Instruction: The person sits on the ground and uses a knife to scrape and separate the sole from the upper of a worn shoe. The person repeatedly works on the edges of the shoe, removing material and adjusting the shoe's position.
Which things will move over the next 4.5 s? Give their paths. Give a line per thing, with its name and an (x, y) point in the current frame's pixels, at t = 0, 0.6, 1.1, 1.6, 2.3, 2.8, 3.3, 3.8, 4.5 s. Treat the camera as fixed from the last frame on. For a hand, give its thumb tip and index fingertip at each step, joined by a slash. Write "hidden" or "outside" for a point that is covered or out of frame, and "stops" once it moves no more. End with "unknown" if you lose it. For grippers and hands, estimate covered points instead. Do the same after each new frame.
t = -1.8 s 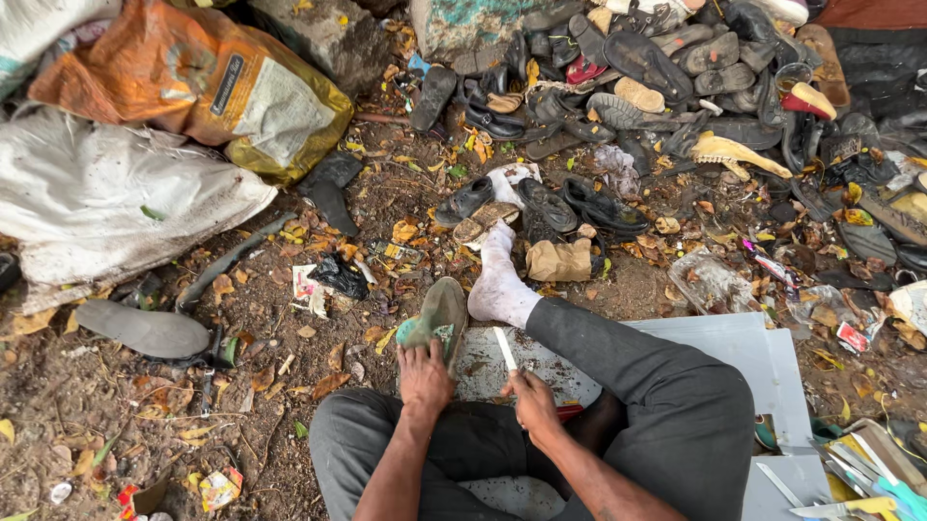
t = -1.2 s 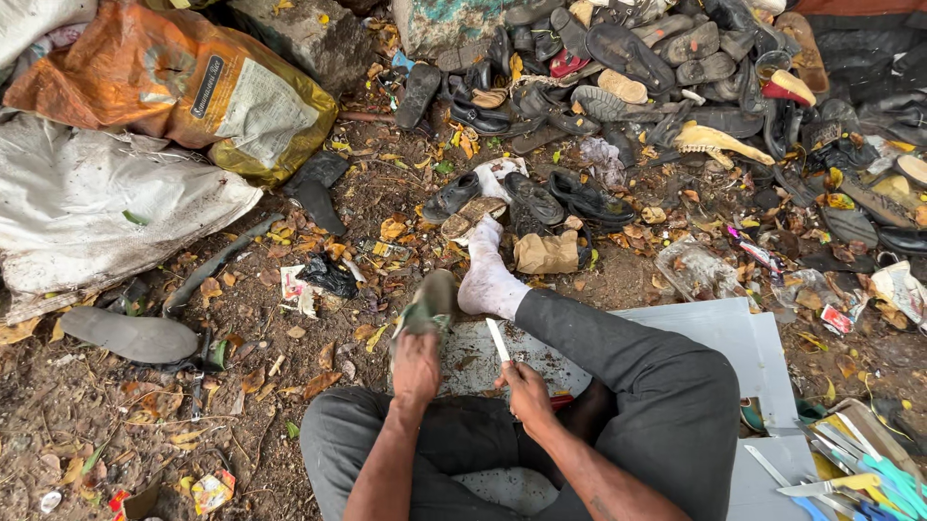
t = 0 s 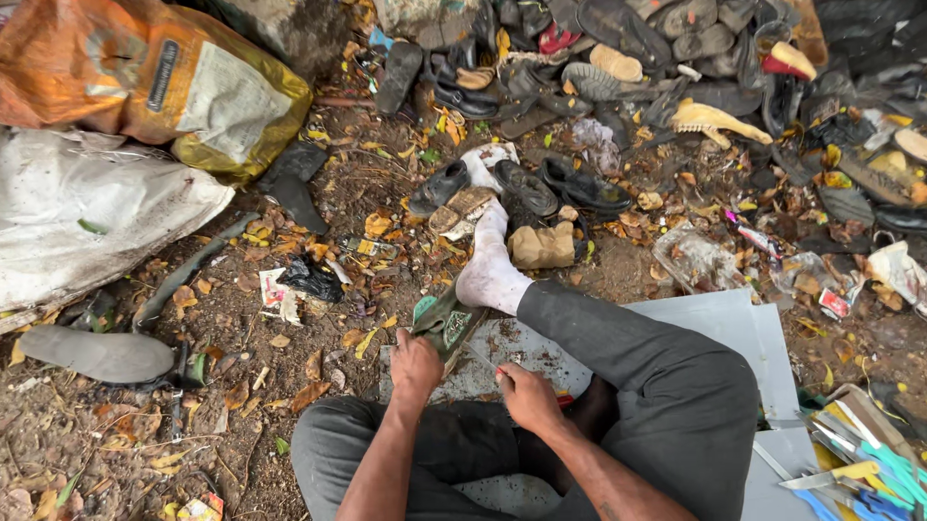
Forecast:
knife with red handle: (501, 375) (483, 365) (467, 356) (510, 440) (487, 414) (446, 350) (465, 357) (454, 351) (447, 348)
left hand: (427, 350)/(419, 343) (443, 371)/(449, 362) (429, 367)/(437, 355) (411, 350)/(416, 344) (418, 353)/(420, 344) (424, 360)/(426, 358) (428, 362)/(421, 357) (430, 380)/(431, 376) (427, 361)/(421, 358)
right hand: (499, 375)/(501, 370) (468, 364)/(468, 360) (485, 375)/(485, 372) (521, 439)/(519, 435) (500, 423)/(507, 428) (454, 377)/(450, 369) (478, 367)/(479, 369) (457, 376)/(454, 369) (451, 366)/(445, 349)

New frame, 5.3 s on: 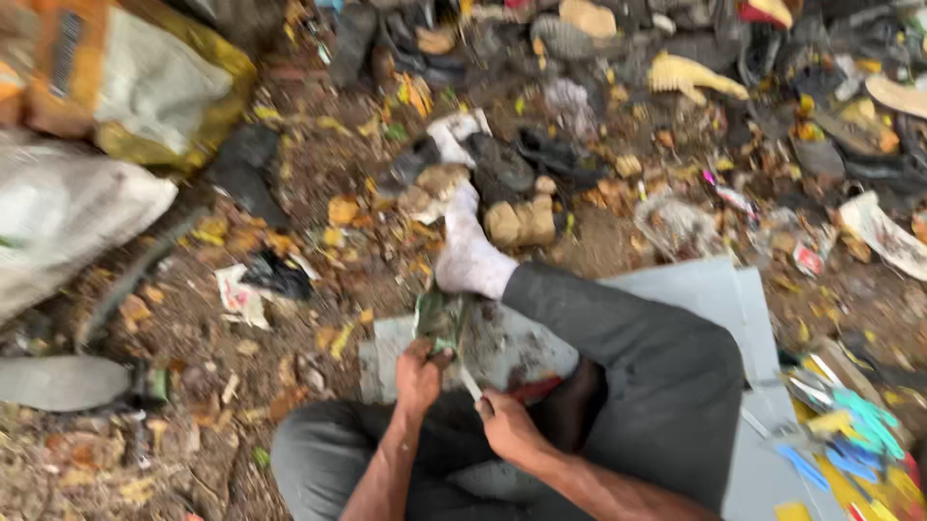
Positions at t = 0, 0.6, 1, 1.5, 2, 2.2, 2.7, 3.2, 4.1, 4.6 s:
worn green shoe with tan sole: (442, 326) (463, 325) (464, 328) (467, 335) (465, 330) (463, 321) (419, 314) (418, 311) (406, 312) (408, 322)
knife with red handle: (475, 389) (479, 369) (473, 381) (449, 456) (498, 426) (530, 382) (536, 366) (488, 322) (456, 305) (455, 334)
left hand: (451, 349)/(441, 347) (469, 355)/(471, 351) (464, 346)/(467, 342) (455, 335)/(457, 329) (437, 366)/(451, 366) (471, 379)/(478, 366) (478, 371)/(474, 337) (468, 336)/(467, 338) (487, 345)/(483, 333) (297, 476)/(276, 453)
right hand: (479, 390)/(479, 386) (476, 381)/(473, 383) (475, 388)/(475, 389) (469, 408)/(468, 412) (500, 436)/(503, 451) (537, 401)/(529, 409) (539, 382)/(534, 391) (480, 339)/(483, 349) (452, 359)/(454, 361) (449, 347)/(451, 363)

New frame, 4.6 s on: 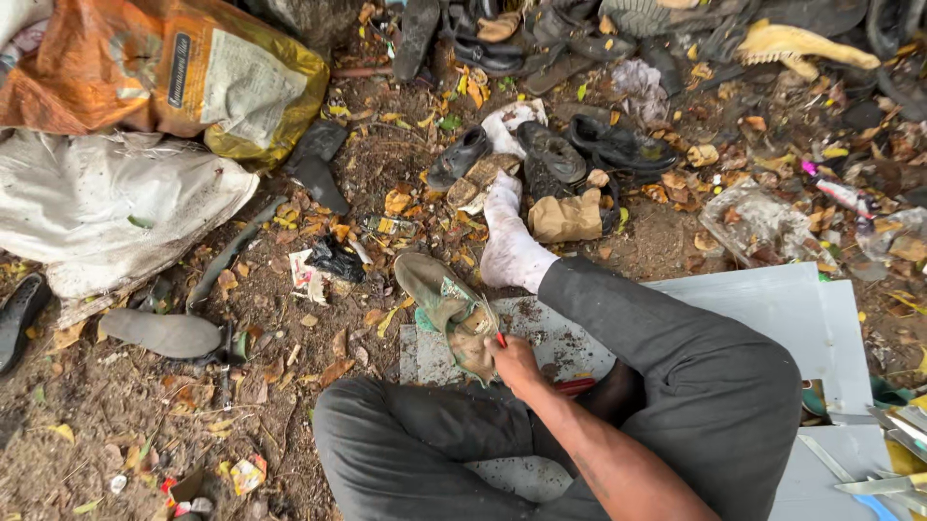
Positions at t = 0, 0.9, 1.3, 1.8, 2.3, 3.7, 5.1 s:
worn green shoe with tan sole: (452, 313) (441, 284) (441, 285) (435, 277) (443, 281) (456, 281) (451, 336)
knife with red handle: (497, 329) (515, 294) (523, 325) (505, 337) (488, 359) (511, 354) (507, 342)
left hand: (339, 440)/(323, 417) (499, 302)/(494, 291) (495, 300)/(493, 293) (480, 296)/(477, 287) (466, 292)/(463, 287) (466, 313)/(470, 305) (481, 315)/(482, 312)
right hand: (490, 340)/(491, 356) (525, 307)/(526, 303) (526, 328)/(531, 332) (506, 340)/(508, 343) (489, 366)/(494, 370) (509, 365)/(508, 373) (506, 343)/(511, 347)

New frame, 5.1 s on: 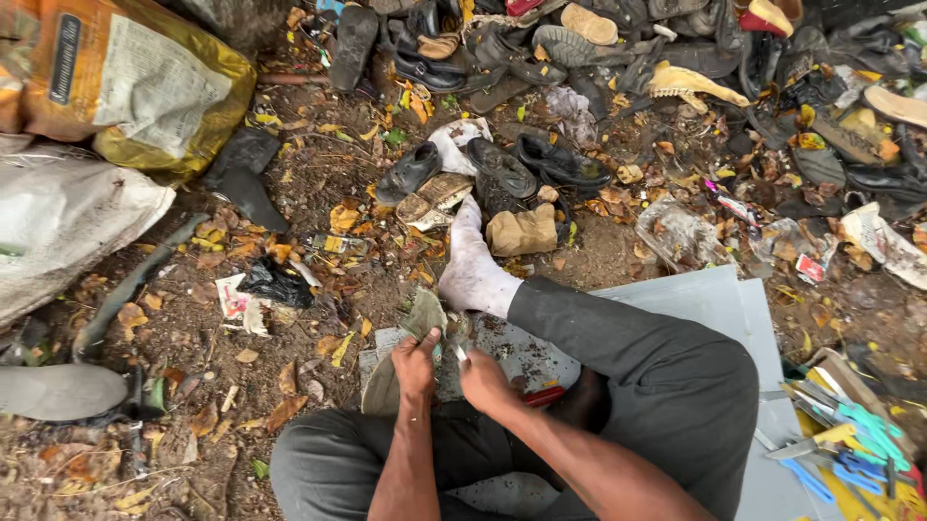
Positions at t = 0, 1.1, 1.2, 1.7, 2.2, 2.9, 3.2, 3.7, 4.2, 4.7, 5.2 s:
worn green shoe with tan sole: (406, 355) (396, 349) (399, 348) (407, 334) (436, 324) (433, 326) (422, 328) (433, 330) (433, 337) (435, 339) (431, 325)
knife with red handle: (462, 356) (455, 402) (467, 374) (485, 349) (476, 336) (481, 357) (456, 332) (463, 353) (460, 361) (483, 400) (490, 398)
left hand: (437, 330)/(437, 327) (374, 332)/(377, 323) (387, 319)/(393, 322) (429, 326)/(422, 333) (449, 327)/(449, 340) (446, 321)/(440, 337) (442, 318)/(436, 330) (422, 322)/(429, 329) (407, 327)/(416, 331) (382, 323)/(394, 312) (457, 361)/(440, 372)
right hand: (462, 357)/(466, 360) (465, 421)/(470, 423) (474, 401)/(480, 404) (485, 365)/(481, 370) (483, 346)/(483, 343) (486, 366)/(488, 363) (463, 343)/(465, 343) (462, 351)/(458, 349) (462, 370)/(462, 374) (487, 409)/(491, 411) (499, 404)/(504, 406)

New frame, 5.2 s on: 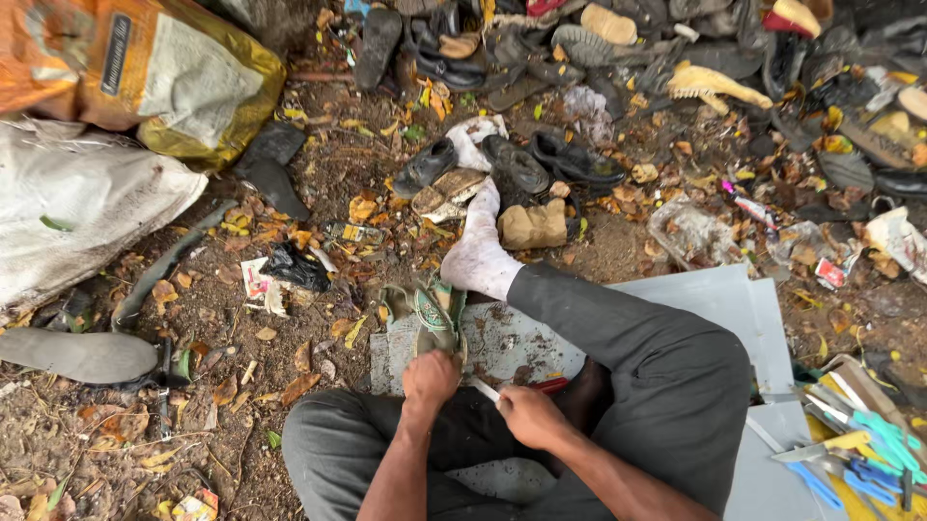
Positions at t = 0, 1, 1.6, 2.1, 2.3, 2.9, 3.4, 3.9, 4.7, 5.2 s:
knife with red handle: (490, 392) (490, 365) (494, 386) (487, 367) (483, 395) (476, 376) (466, 387) (414, 277) (429, 320) (448, 360)
green fabric shoe upper: hidden hidden hidden hidden hidden (411, 312) (411, 336) (409, 344) (399, 354) (399, 364)
left hand: (460, 357)/(444, 366) (462, 338)/(456, 359) (459, 336)/(461, 353) (463, 336)/(464, 352) (458, 335)/(456, 347) (417, 344)/(413, 355) (434, 287)/(416, 283) (414, 294)/(410, 301) (399, 304)/(394, 313) (393, 311)/(385, 320)
right hand: (498, 398)/(503, 400) (493, 367)/(494, 366) (501, 388)/(503, 390) (489, 375)/(491, 377) (484, 402)/(489, 409) (477, 398)/(480, 402) (472, 392)/(467, 378) (427, 294)/(419, 272) (443, 345)/(428, 308) (466, 378)/(449, 350)

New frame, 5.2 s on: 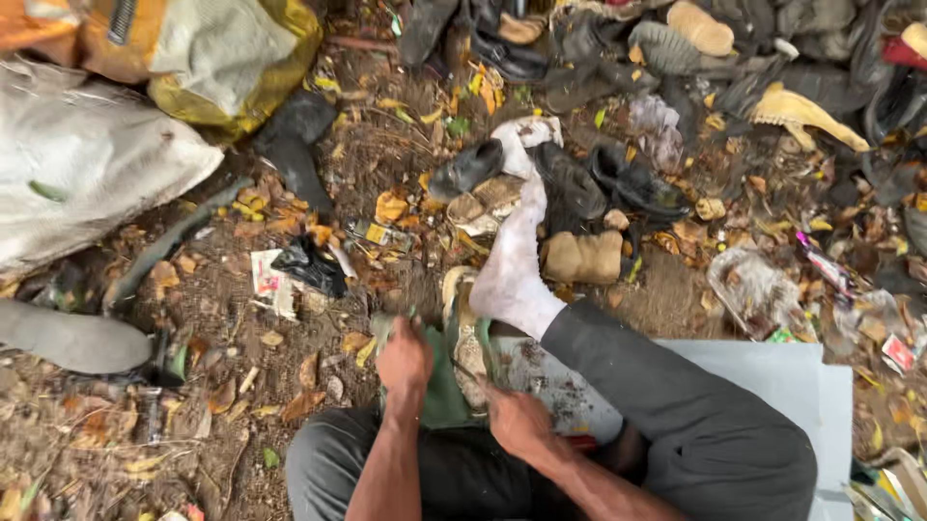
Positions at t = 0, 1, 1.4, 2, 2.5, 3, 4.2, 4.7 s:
worn green shoe with tan sole: (466, 342) (469, 330) (478, 344) (476, 353) (482, 343) (482, 343) (456, 350) (41, 429)
knife with red handle: (478, 379) (447, 336) (484, 405) (498, 413) (503, 408) (515, 410) (531, 364) (541, 365)
green fabric shoe upper: (423, 373) (414, 375) (419, 392) (421, 402) (436, 418) (440, 447) hidden hidden
left hand: (420, 316)/(411, 324) (440, 367)/(433, 360) (444, 406)/(433, 398) (440, 428)/(438, 421) (446, 456)/(448, 443) (453, 503)/(452, 492) (468, 368)/(462, 371) (235, 432)/(249, 413)
right hand: (497, 401)/(480, 369) (477, 367)/(459, 334) (505, 420)/(490, 387) (527, 430)/(508, 403) (534, 420)/(503, 393) (565, 435)/(524, 411) (543, 388)/(543, 360) (552, 388)/(552, 361)

